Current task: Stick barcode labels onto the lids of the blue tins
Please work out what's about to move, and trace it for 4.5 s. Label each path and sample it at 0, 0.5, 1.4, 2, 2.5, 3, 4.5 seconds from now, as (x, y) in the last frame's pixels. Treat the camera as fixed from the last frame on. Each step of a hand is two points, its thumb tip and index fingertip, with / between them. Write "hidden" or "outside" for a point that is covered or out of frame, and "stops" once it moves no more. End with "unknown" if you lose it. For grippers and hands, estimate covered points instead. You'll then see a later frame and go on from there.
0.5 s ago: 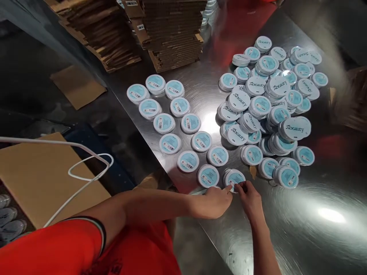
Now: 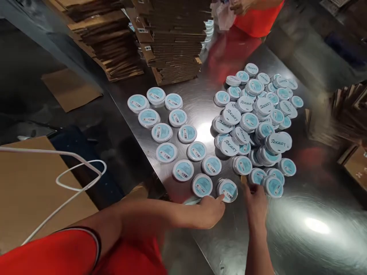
barcode label sheet: (192, 202) (194, 206) (200, 217) hidden hidden hidden hidden
round blue and white tin: (243, 165) (239, 184) (225, 187) stops
small barcode sticker: hidden hidden (209, 209) (225, 194) (223, 192) stops
right hand: (242, 182)/(247, 184) (228, 182)/(248, 175) (210, 211)/(208, 210) (229, 193)/(229, 203) (227, 191)/(226, 201) unknown

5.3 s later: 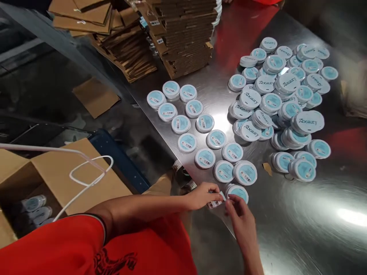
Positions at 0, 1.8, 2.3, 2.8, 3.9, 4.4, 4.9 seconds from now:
barcode label sheet: (216, 202) hidden hidden (197, 179) (181, 160) (176, 165) (172, 171)
right hand: (229, 199)/(230, 198) (227, 177)/(227, 181) (229, 176)/(234, 180) (203, 171)/(204, 176) (206, 142)/(209, 148) (217, 132)/(222, 139) (242, 128)/(273, 124)

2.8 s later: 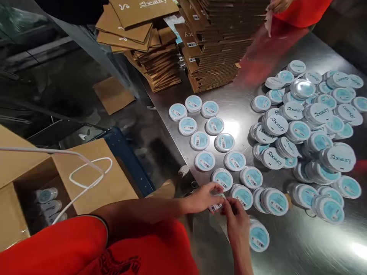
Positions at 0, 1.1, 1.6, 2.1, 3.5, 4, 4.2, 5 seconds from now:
barcode label sheet: (217, 205) (200, 180) (195, 185) (190, 190) (223, 180) hidden hidden hidden
round blue and white tin: (272, 158) (272, 158) (272, 158) (271, 157) (236, 161) stops
small barcode sticker: hidden hidden hidden hidden (252, 147) (250, 143) (238, 164) (234, 164)
left hand: (224, 200)/(222, 196) (200, 181)/(199, 185) unknown
right hand: (225, 199)/(223, 202) (227, 164)/(228, 169) (240, 156)/(243, 162) (267, 155)/(302, 155) (232, 162)/(255, 153) (239, 165)/(246, 150) (245, 164)/(245, 173) (239, 163)/(240, 169)

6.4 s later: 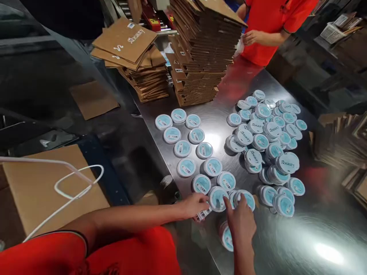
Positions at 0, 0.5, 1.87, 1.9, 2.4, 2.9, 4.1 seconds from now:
barcode label sheet: (202, 215) (199, 216) (209, 210) (208, 210) hidden hidden (216, 213)
round blue and white tin: (285, 205) (285, 205) (285, 205) (285, 205) (285, 205) (285, 205) (235, 217)
small barcode sticker: hidden hidden (225, 201) (231, 196) (225, 186) (225, 186) (229, 185)
left hand: (212, 209)/(209, 209) (209, 209)/(200, 210) (218, 203)/(210, 203) (218, 203)/(210, 203) (219, 198)/(221, 195) (214, 201)/(222, 196) (217, 217)/(214, 218)
right hand: (221, 198)/(235, 193) (225, 179)/(239, 181) (231, 198)/(228, 203) (234, 197)/(231, 201) (227, 184)/(228, 191) (228, 184)/(229, 191) (233, 219)/(247, 213)

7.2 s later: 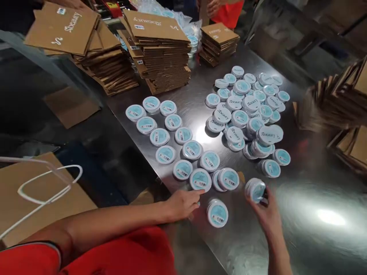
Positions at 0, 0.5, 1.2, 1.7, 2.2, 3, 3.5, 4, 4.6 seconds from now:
barcode label sheet: hidden (205, 229) (196, 232) (198, 234) hidden hidden (195, 225) (203, 254) (222, 259)
round blue and white tin: (256, 190) (220, 214) (216, 207) stops
small barcode sticker: hidden hidden (205, 222) (208, 224) (216, 213) stops
small barcode sticker: hidden hidden hidden hidden hidden hidden hidden (220, 240) (232, 261)
left hand: (196, 206)/(196, 209) (206, 230)/(203, 228) (208, 225)/(202, 219) (205, 228)/(197, 227) (206, 229)/(205, 231) (202, 228)/(207, 229) (208, 219)/(201, 218) (220, 261)/(216, 232) outside/(229, 252)
right hand: (247, 196)/(260, 185) (224, 227)/(233, 209) (206, 226)/(204, 225) (214, 225)/(212, 229) (219, 211)/(221, 221) (218, 209)/(223, 218) (215, 221)/(215, 212) unknown

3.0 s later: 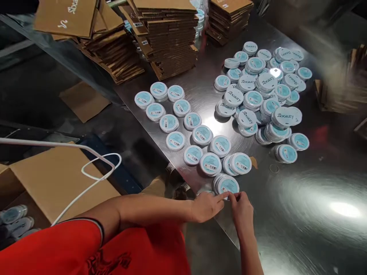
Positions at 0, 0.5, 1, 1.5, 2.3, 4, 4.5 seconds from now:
barcode label sheet: hidden (208, 204) (218, 228) (237, 234) (220, 221) hidden hidden
round blue and white tin: (287, 153) (287, 153) (287, 153) (287, 153) (286, 153) (240, 166) (240, 166)
small barcode sticker: hidden hidden (235, 216) (247, 237) hidden (240, 172) (240, 172)
left hand: (215, 208)/(220, 210) (222, 198)/(214, 198) (237, 234)/(231, 209) (254, 254)/(244, 229) (224, 219)/(219, 216) (231, 185)/(234, 186) (228, 186)/(235, 185)
right hand: (231, 191)/(235, 200) (228, 200)/(228, 193) unknown

